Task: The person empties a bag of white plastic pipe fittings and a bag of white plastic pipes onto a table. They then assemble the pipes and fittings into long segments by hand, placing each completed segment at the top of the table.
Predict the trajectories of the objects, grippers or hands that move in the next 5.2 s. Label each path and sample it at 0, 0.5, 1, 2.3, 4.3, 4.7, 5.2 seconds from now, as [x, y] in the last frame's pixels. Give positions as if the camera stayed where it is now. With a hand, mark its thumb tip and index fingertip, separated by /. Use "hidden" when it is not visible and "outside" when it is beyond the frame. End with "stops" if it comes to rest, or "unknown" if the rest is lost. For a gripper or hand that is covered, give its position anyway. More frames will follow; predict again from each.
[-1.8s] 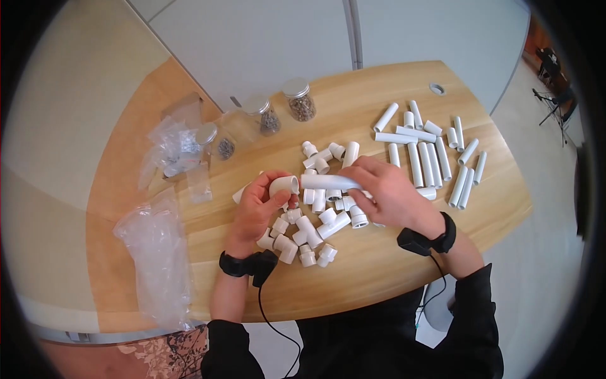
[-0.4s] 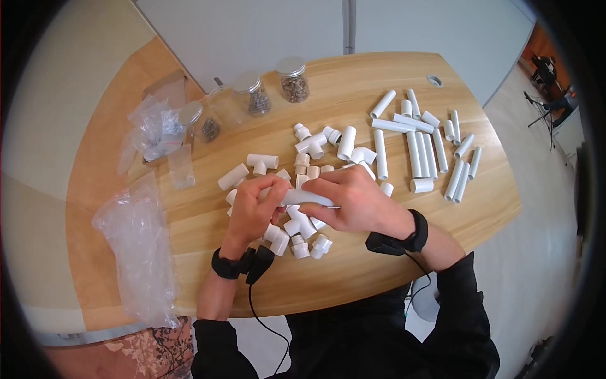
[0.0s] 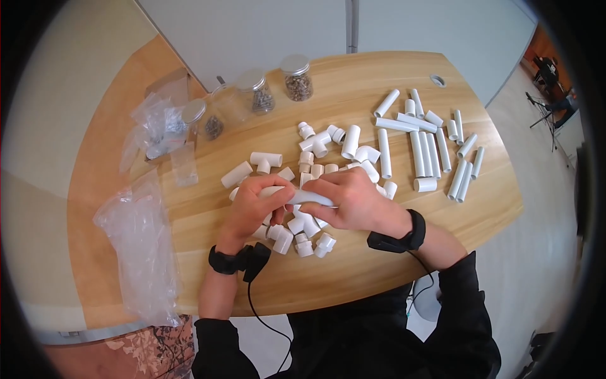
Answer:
white plastic elbow fitting: [269, 194] [272, 203] [220, 195] [213, 193] [223, 195] stops
white plastic pipe: [308, 197] [307, 207] [264, 159] [247, 151] [254, 151] stops
left hand: [292, 189]/[294, 195] [299, 197]/[299, 208] [230, 167]/[238, 168] [219, 164]/[227, 162] [232, 165]/[237, 160] stops
right hand: [306, 210]/[310, 193] [305, 219]/[318, 206] [339, 164]/[343, 145] [354, 170]/[348, 156] [327, 167]/[326, 158] [314, 159]/[309, 158] [306, 164]/[305, 165]

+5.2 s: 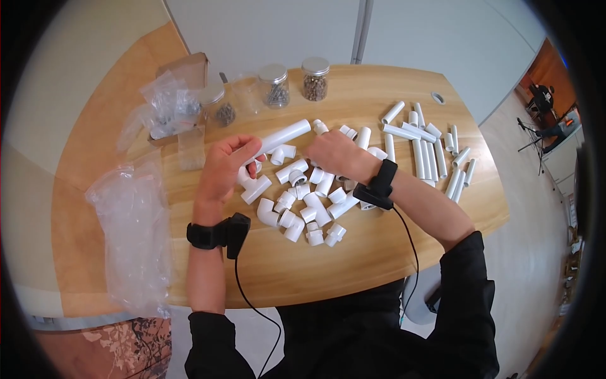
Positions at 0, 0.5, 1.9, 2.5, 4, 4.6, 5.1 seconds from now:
white plastic pipe: [281, 137] [286, 139] [300, 162] [301, 160] [263, 146] [261, 146] [257, 147]
white threaded adapter fitting: [323, 146] [330, 135] [338, 155] [339, 153] hidden [326, 159] [326, 159]
left hand: [257, 143]/[261, 144] [263, 146]/[266, 147] [285, 167]/[284, 162] [285, 165]/[284, 162] [251, 151]/[249, 150] [246, 150]/[247, 152] [242, 152]/[242, 152]
right hand: [320, 158]/[319, 158] [330, 148]/[325, 133] [324, 163]/[328, 158] [326, 164]/[329, 157] [324, 163]/[329, 159] [323, 151]/[320, 143] [298, 180]/[299, 169]

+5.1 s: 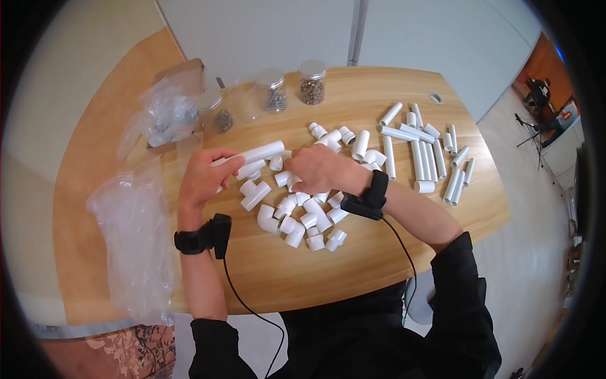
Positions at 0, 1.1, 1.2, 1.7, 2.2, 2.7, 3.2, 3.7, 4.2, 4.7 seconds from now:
white plastic pipe: [256, 154] [266, 158] [266, 159] [276, 161] [279, 163] stops
left hand: [241, 159]/[240, 160] [250, 163]/[250, 164] [249, 163]/[249, 164] [258, 166]/[258, 164] [264, 167]/[264, 166] [268, 168]/[266, 166] [265, 168]/[264, 166] stops
right hand: [298, 185]/[298, 174] [370, 128]/[365, 122] [371, 137]/[360, 128] [372, 147]/[358, 140] [370, 154]/[362, 142] [371, 154]/[364, 142] [375, 156]/[367, 145] [412, 159]/[409, 155] [438, 147]/[435, 145] [428, 134]/[426, 131]

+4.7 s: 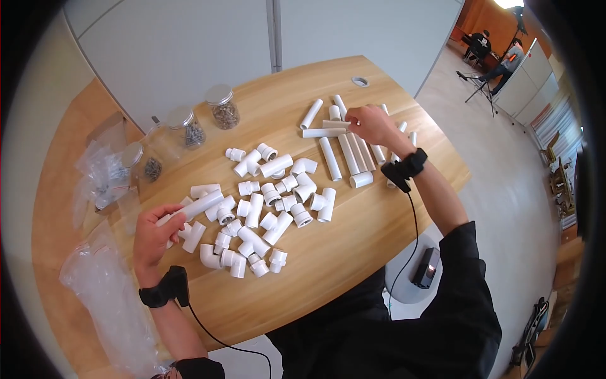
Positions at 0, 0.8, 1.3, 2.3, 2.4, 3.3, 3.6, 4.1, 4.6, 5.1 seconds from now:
white plastic pipe: [200, 206] [209, 201] [216, 197] [232, 212] [231, 212] [199, 215] [194, 215] [209, 216] [201, 217] [196, 219]
short white plastic coupling: [334, 113] [295, 142] [254, 174] [263, 199] [261, 200] [223, 193] [219, 193] [234, 197] [225, 199] [216, 207]
white plastic pipe: [329, 158] [329, 158] [329, 158] [329, 158] [329, 158] [329, 158] [327, 163] [224, 174] [209, 193] [231, 190]
right hand: [353, 123]/[350, 121] [328, 107]/[327, 105] [264, 163]/[248, 168] [247, 179]/[258, 194] [247, 180]/[257, 194] [326, 139]/[337, 136] [324, 148]/[330, 134] [277, 139]/[280, 120] [262, 172]/[272, 159] [250, 181]/[262, 167]

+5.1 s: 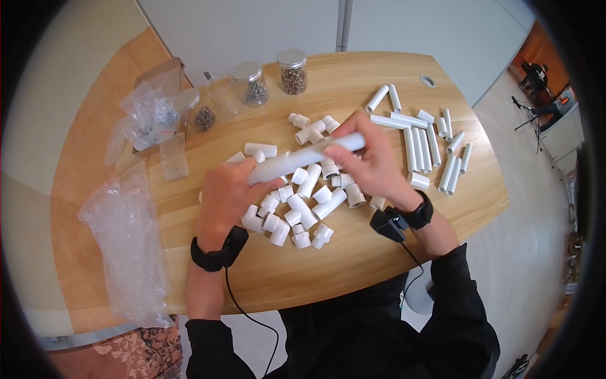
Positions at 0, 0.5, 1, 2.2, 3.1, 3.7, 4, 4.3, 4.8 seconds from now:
white plastic elbow fitting: hidden [169, 191] [171, 199] [169, 209] [173, 210] [169, 211] [172, 208] stops
short white plastic coupling: [276, 168] [240, 163] [239, 164] [236, 166] [241, 169] [232, 167] [238, 167] stops
white plastic pipe: [327, 150] [284, 152] [279, 147] [277, 149] [277, 155] [268, 151] [275, 151] stops
left hand: [282, 183]/[255, 178] [250, 174]/[242, 152] [245, 174]/[237, 153] [256, 175]/[238, 164] [254, 178]/[244, 165] [249, 177]/[241, 160] [251, 178]/[243, 161] [252, 179]/[244, 159] [252, 177]/[242, 156]
right hand: [326, 148]/[340, 138] [325, 120]/[321, 114] [308, 158]/[313, 151] [351, 134]/[350, 124] [352, 144]/[344, 131] [354, 131]/[348, 120] [331, 129]/[326, 113] [331, 133]/[328, 115] [333, 145]/[317, 129]

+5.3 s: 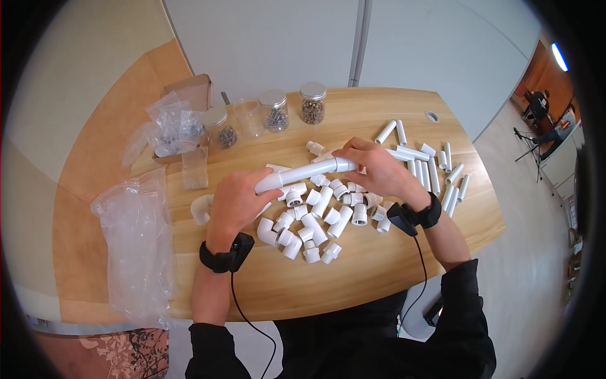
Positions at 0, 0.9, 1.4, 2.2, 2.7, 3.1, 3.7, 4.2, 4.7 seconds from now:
white plastic elbow fitting: [201, 208] [193, 211] [189, 211] [191, 208] [188, 209] [198, 211] [204, 206] [202, 202] [190, 196]
short white plastic coupling: [267, 183] [257, 177] [252, 176] [256, 176] [252, 176] [259, 174] [266, 177] [259, 183] [255, 183]
white plastic pipe: [308, 171] [297, 162] [290, 159] [295, 162] [291, 161] [299, 156] [305, 162] [298, 174] [296, 180]
white adapter with metal thread: [347, 165] [355, 150] hidden hidden hidden hidden hidden hidden [354, 153]
white male threaded adapter: [315, 148] [315, 148] [317, 144] [319, 138] [319, 131] [344, 136] [346, 143] [342, 159] [339, 171]
left hand: [278, 194]/[272, 174] [270, 188]/[262, 170] [263, 187]/[255, 171] [265, 188]/[258, 170] [262, 186]/[254, 170] [275, 184]/[260, 176] [275, 186]/[268, 166] [277, 187]/[261, 181] [263, 176]/[248, 183]
right hand: [350, 176]/[335, 157] [353, 161]/[358, 152] [321, 151]/[325, 145] [321, 145]/[323, 139] [322, 140]/[321, 127] [341, 144]/[345, 125] [342, 157]/[337, 139] [334, 177]/[336, 153] [326, 186]/[333, 171]

